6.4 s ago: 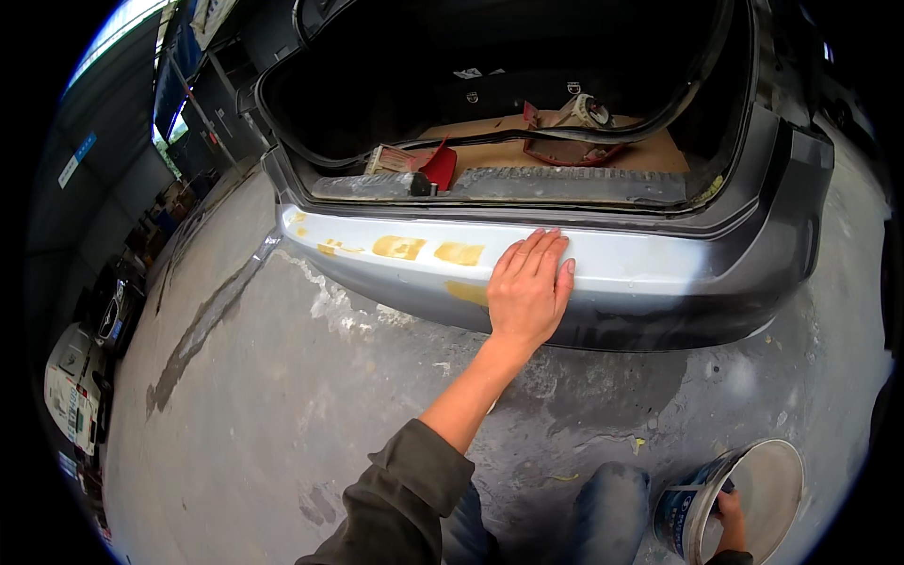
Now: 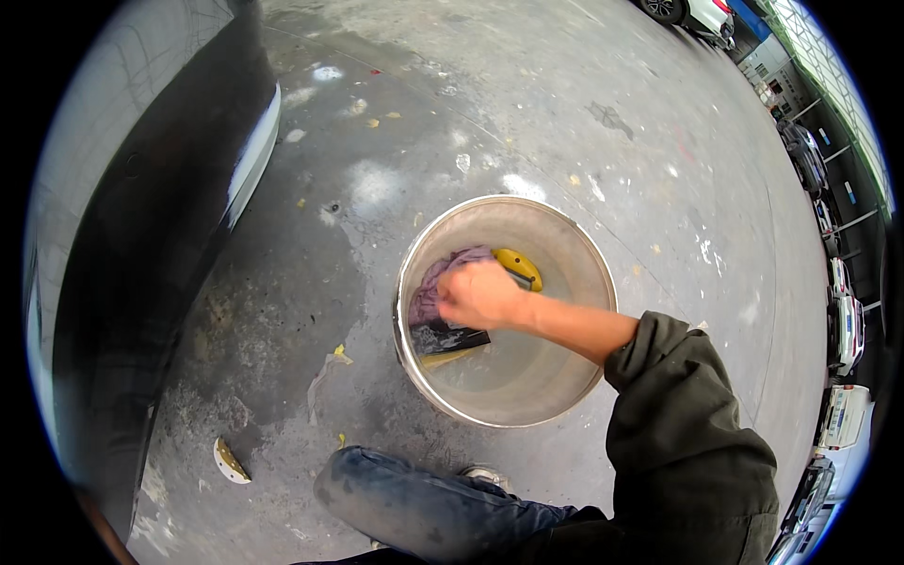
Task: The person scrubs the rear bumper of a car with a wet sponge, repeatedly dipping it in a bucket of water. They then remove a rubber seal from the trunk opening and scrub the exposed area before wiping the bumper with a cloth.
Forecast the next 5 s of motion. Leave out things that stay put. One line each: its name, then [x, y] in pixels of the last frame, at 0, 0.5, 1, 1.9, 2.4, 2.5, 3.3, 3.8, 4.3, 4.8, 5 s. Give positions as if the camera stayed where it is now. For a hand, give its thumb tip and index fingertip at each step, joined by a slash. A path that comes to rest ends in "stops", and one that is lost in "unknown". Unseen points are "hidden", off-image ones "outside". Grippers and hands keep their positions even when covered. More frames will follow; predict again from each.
black sandpaper sheet: [451, 338] [471, 281] [360, 304] [274, 341] [283, 280] [276, 305] [531, 327] [503, 241] hidden hidden [76, 451]
right hand: [445, 306]/[453, 296] [481, 282]/[474, 273] [410, 300]/[398, 280] [305, 330]/[306, 278] [330, 264]/[337, 253] [311, 270]/[311, 281] [468, 319]/[466, 325] [512, 239]/[483, 255] [44, 233]/[55, 257] unknown

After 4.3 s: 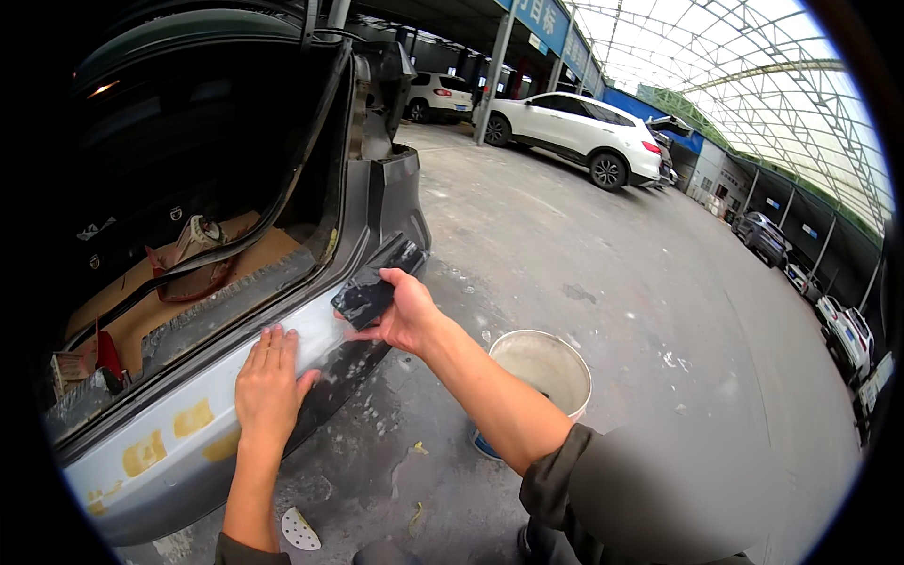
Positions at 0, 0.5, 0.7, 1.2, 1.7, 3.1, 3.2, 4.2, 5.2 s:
black sandpaper sheet: [373, 290] [346, 304] [313, 371] [215, 442] [174, 452] [256, 400] [271, 391] [188, 446] [152, 493]
left hand: [310, 378]/[288, 336] [302, 375]/[286, 333] [239, 430]/[222, 380] [119, 476]/[112, 458] [103, 484]/[90, 462] [125, 512]/[82, 466] [126, 511]/[83, 465] [128, 510]/[84, 465] [128, 503]/[86, 460]
right hand: [379, 272]/[353, 285] [360, 324]/[353, 293] [338, 388]/[305, 337] [246, 446]/[191, 419] [204, 473]/[158, 428] [283, 433]/[223, 392] [293, 426]/[235, 383] [210, 488]/[160, 435] [184, 525]/[135, 466]

